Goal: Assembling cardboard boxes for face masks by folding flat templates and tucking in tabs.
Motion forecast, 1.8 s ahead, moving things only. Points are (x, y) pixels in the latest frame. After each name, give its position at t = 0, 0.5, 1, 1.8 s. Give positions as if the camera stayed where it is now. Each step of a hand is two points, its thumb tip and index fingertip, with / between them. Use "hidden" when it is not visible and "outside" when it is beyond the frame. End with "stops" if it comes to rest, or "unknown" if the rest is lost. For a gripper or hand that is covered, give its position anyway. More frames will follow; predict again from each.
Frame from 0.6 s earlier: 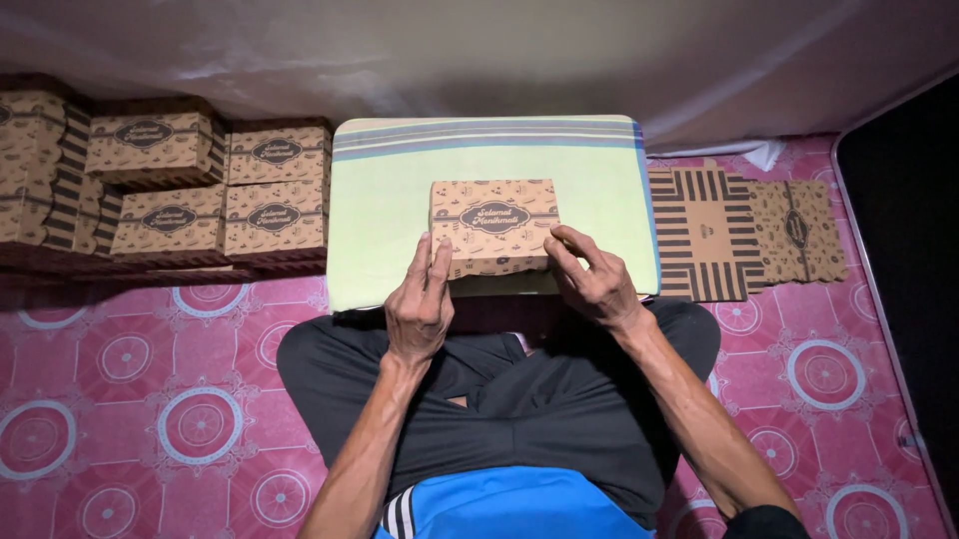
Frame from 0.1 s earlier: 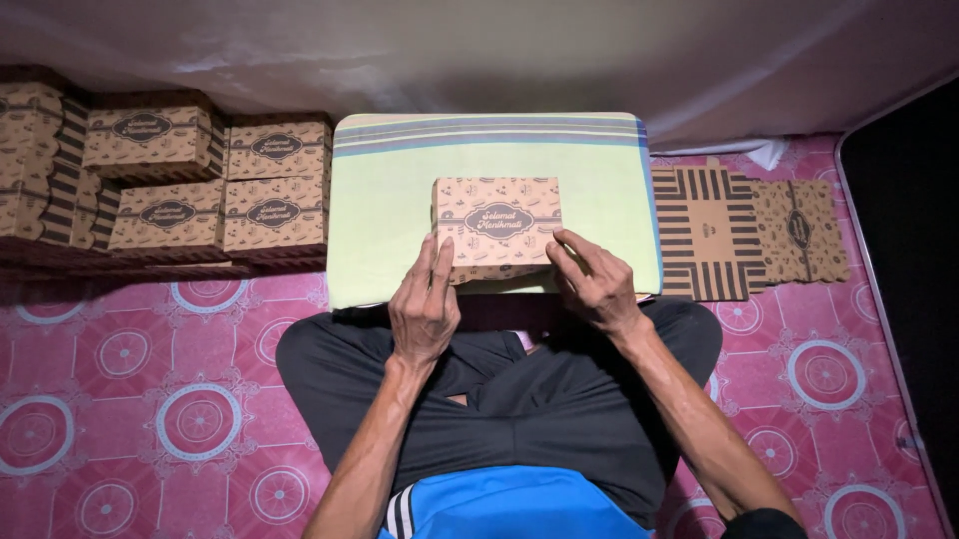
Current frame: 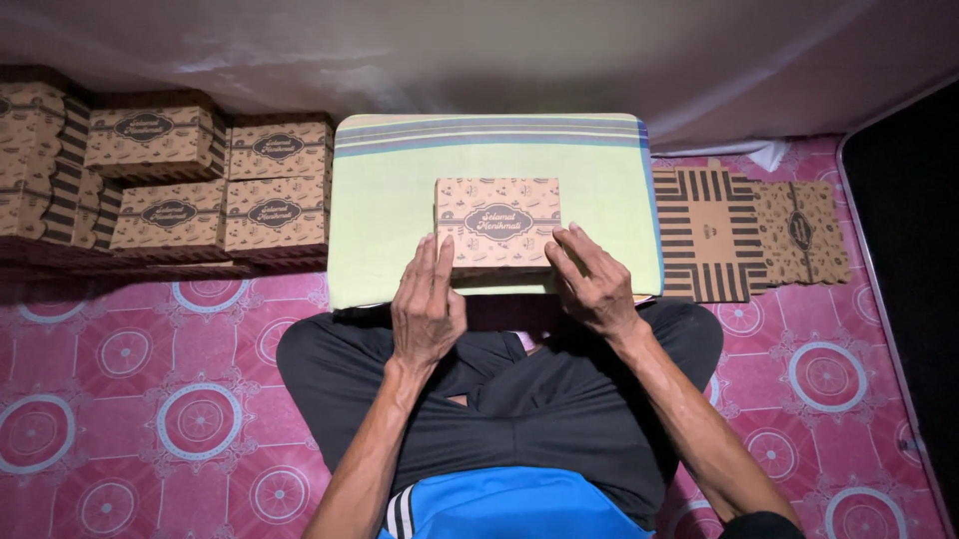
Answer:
right hand: (558, 258)/(547, 245) (495, 263)/(485, 252) (489, 265)/(479, 255) (570, 262)/(562, 252)

